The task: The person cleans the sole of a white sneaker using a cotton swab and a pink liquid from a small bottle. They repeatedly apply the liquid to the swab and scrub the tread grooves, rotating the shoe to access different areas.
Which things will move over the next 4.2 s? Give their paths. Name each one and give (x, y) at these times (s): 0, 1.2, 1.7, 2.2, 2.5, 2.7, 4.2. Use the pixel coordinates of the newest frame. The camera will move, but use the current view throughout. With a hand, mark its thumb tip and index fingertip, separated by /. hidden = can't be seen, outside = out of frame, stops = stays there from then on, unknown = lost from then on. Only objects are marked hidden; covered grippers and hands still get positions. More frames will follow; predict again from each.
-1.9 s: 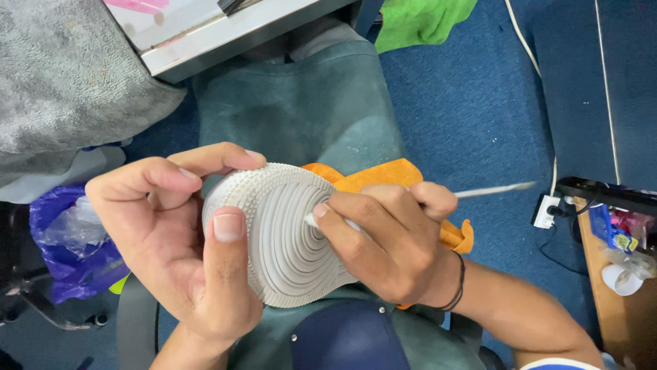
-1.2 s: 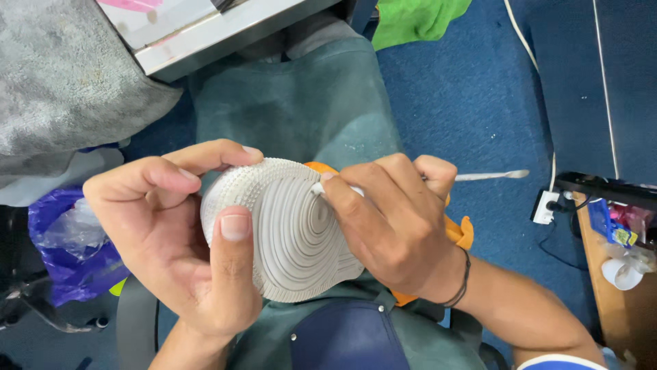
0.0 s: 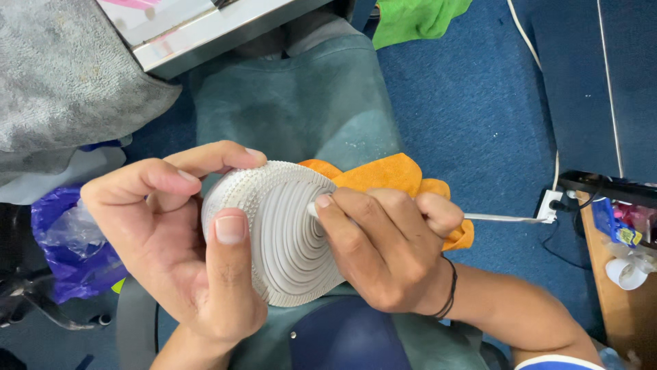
white sneaker: (283, 232) (282, 213) (278, 195) (270, 182) (272, 182) (268, 183) (283, 189)
thin metal spatula tool: (457, 216) (391, 186) (382, 164) (403, 134) (405, 132) (406, 135) (443, 137)
white cotton wad: (314, 209) (375, 176) (364, 153) (333, 156) (334, 152) (329, 163) (320, 157)
left hand: (224, 214)/(180, 187) (190, 181)/(141, 157) (186, 160)/(144, 139) (187, 149)/(150, 131) (190, 146)/(160, 130) (190, 145)/(162, 132) (237, 152)/(183, 132)
right hand: (341, 219)/(323, 202) (363, 176)/(347, 172) (361, 157)/(348, 150) (347, 157)/(339, 153) (345, 154)/(334, 141) (335, 166)/(338, 159) (327, 149)/(326, 161)

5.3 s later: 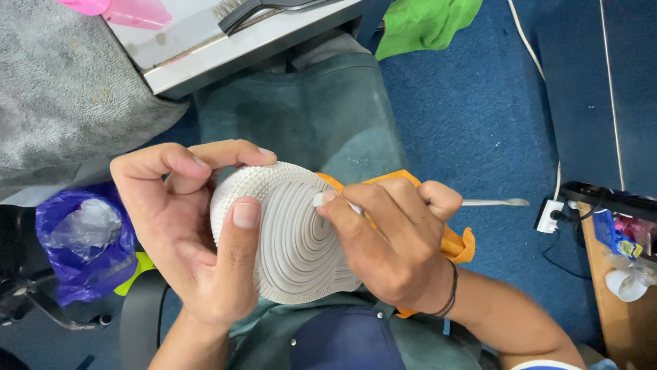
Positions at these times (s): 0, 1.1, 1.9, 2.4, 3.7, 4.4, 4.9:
white sneaker: (287, 232) (276, 233) (285, 233) (285, 229) (321, 170) stops
thin metal spatula tool: (447, 202) (432, 224) (449, 234) (439, 259) hidden (382, 158) (423, 150)
white cotton wad: (324, 200) (313, 244) (323, 206) (313, 235) (395, 142) (357, 136) (363, 135)
left hand: (243, 203)/(193, 175) (222, 200)/(180, 176) (245, 201)/(196, 179) (246, 188)/(200, 167) (372, 161)/(379, 137) (357, 149)/(362, 129) (362, 158)/(374, 102)
right hand: (341, 205)/(324, 208) (331, 258)/(312, 243) (350, 227)/(326, 207) (322, 259)/(316, 241) (381, 154)/(384, 97) (388, 170)/(435, 80) (382, 145)/(386, 157)

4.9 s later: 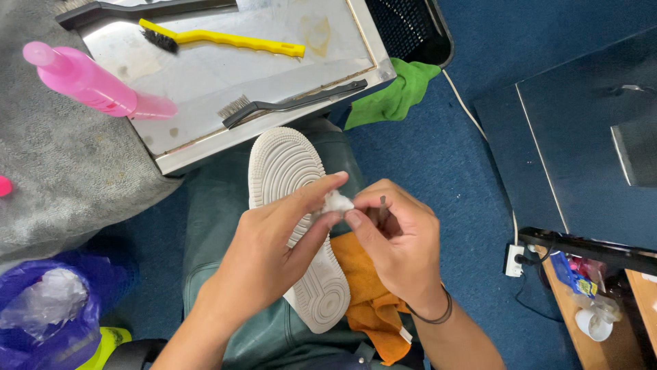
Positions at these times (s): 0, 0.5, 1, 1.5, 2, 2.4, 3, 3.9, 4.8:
thin metal spatula tool: (382, 213) (398, 204) (407, 219) (396, 236) (378, 213) hidden hidden hidden (294, 261)
white cotton wad: (335, 202) (342, 210) (343, 215) (354, 213) (344, 181) (370, 204) (346, 217) (337, 257) (265, 269)
left hand: (335, 221)/(341, 179) (340, 213)/(351, 193) (346, 217)/(348, 214) (349, 221)/(354, 205) (327, 182)/(334, 180) (346, 203)/(359, 201) (365, 219)/(373, 204) (356, 257)/(365, 248) (278, 258)/(274, 246)
right hand: (350, 209)/(354, 219) (377, 212)/(381, 225) (364, 211)/(361, 212) (378, 210)/(378, 213) (379, 219)/(365, 162) (361, 231)/(356, 253) (377, 222)/(361, 210) (369, 256)/(351, 279) (296, 282)/(291, 272)

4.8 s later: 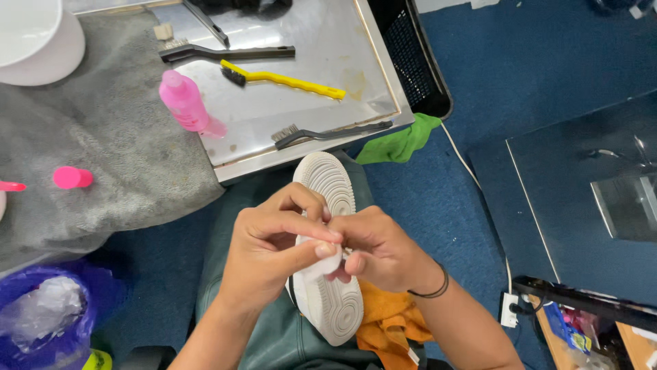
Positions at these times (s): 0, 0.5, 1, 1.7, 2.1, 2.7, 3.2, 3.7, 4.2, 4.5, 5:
white sneaker: (327, 251) (327, 251) (327, 251) (327, 251) (327, 251) (327, 251) (327, 251) (327, 251) (327, 251) (327, 251) (319, 234)
thin metal spatula tool: (345, 252) (288, 234) (231, 217) hidden hidden hidden hidden (253, 226) (375, 178) (425, 159) (412, 173)
white cotton wad: (320, 257) (306, 268) (213, 231) (214, 203) (221, 202) (227, 201) (225, 220) (267, 219) (394, 174) (375, 180) (348, 183)
pink bottle: (184, 101) (184, 101) (184, 101) (236, 115) (242, 119) (248, 121) (236, 93) (227, 91) stops
left hand: (333, 248)/(333, 236) (301, 240)/(332, 228) (191, 220)/(203, 207) (209, 180)/(198, 162) (216, 177)/(204, 158) (222, 177)/(214, 158) (213, 204)/(193, 194) (252, 237)/(235, 220) (388, 191)/(381, 167) (338, 156)/(334, 154) (335, 128)/(348, 130)
right hand: (353, 263)/(332, 269) (318, 240)/(329, 263) (222, 130)/(222, 99) (238, 124)/(201, 93) (248, 122)/(204, 99) (239, 123)/(214, 102) (227, 113)/(226, 76) (300, 173)/(266, 151) (399, 172)/(370, 184) (369, 174)/(367, 180) (351, 179)/(350, 186)

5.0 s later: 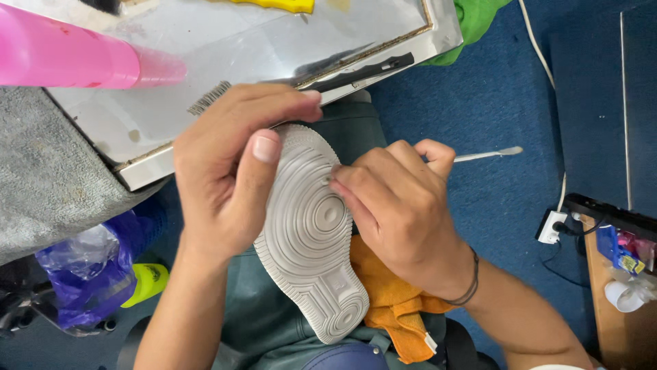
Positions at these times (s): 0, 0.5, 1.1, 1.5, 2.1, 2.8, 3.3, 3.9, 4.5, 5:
white sneaker: (306, 228) (316, 239) (315, 247) (306, 256) (289, 276) (265, 278) (273, 278) (279, 278) (270, 290) (266, 290)
thin metal spatula tool: (441, 161) (436, 198) (434, 197) (424, 256) (425, 320) (411, 289) (412, 318) (408, 362) (454, 327) (424, 310)
white cotton wad: (332, 181) (339, 201) (347, 227) (328, 286) (308, 344) (309, 303) (303, 319) (294, 346) (343, 317) (313, 306)
left hand: (268, 133)/(314, 106) (301, 141)/(332, 110) (299, 153)/(301, 111) (278, 224)/(288, 168) (213, 292)/(230, 227) (137, 316)/(156, 238) (153, 317)/(154, 253) (183, 334)/(173, 262) (127, 353)/(114, 301) (135, 331)/(114, 295)
right hand: (336, 176)/(337, 182) (332, 216)/(326, 221) (332, 222)/(328, 221) (323, 286)/(311, 279) (317, 351)/(307, 326) (314, 304)/(313, 297) (318, 328)/(308, 308) (308, 359)/(300, 339) (350, 314)/(348, 311) (340, 312)/(322, 302)

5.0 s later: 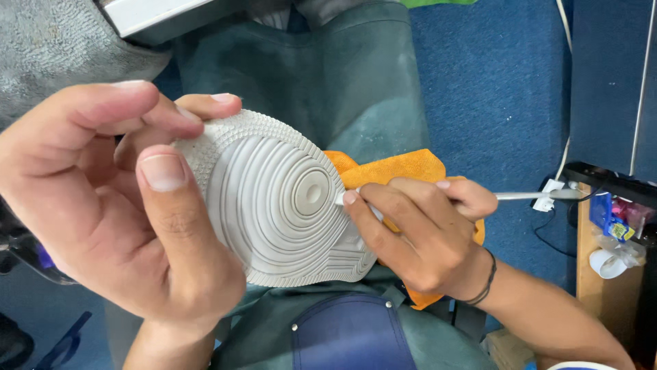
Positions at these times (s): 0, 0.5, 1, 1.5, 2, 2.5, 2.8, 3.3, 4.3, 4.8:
white sneaker: (279, 201) (298, 209) (306, 221) (282, 232) (275, 212) (294, 210) (299, 211) (295, 213) (302, 235) (306, 237)
thin metal spatula tool: (477, 196) (481, 204) (471, 252) (458, 254) (488, 188) (476, 246) (479, 213) (515, 165) (512, 170) (499, 181)
white cotton wad: (343, 199) (349, 201) (324, 237) (321, 237) (349, 203) (336, 220) (346, 207) (369, 172) (338, 185) (319, 200)
left hand: (144, 142)/(114, 100) (192, 148)/(150, 109) (209, 180)/(159, 128) (181, 182)/(133, 145) (137, 176)/(83, 137) (166, 168)/(104, 133) (180, 163)/(112, 127) (137, 159)/(76, 128) (180, 192)/(115, 149) (212, 173)/(146, 137)
right hand: (375, 204)/(352, 198) (371, 200)/(357, 201) (340, 243)/(330, 239) (331, 245)/(330, 240) (381, 200)/(355, 201) (365, 238)/(343, 218) (363, 218)/(350, 208) (402, 153)/(376, 169) (366, 190)/(337, 181) (342, 218)/(324, 202)

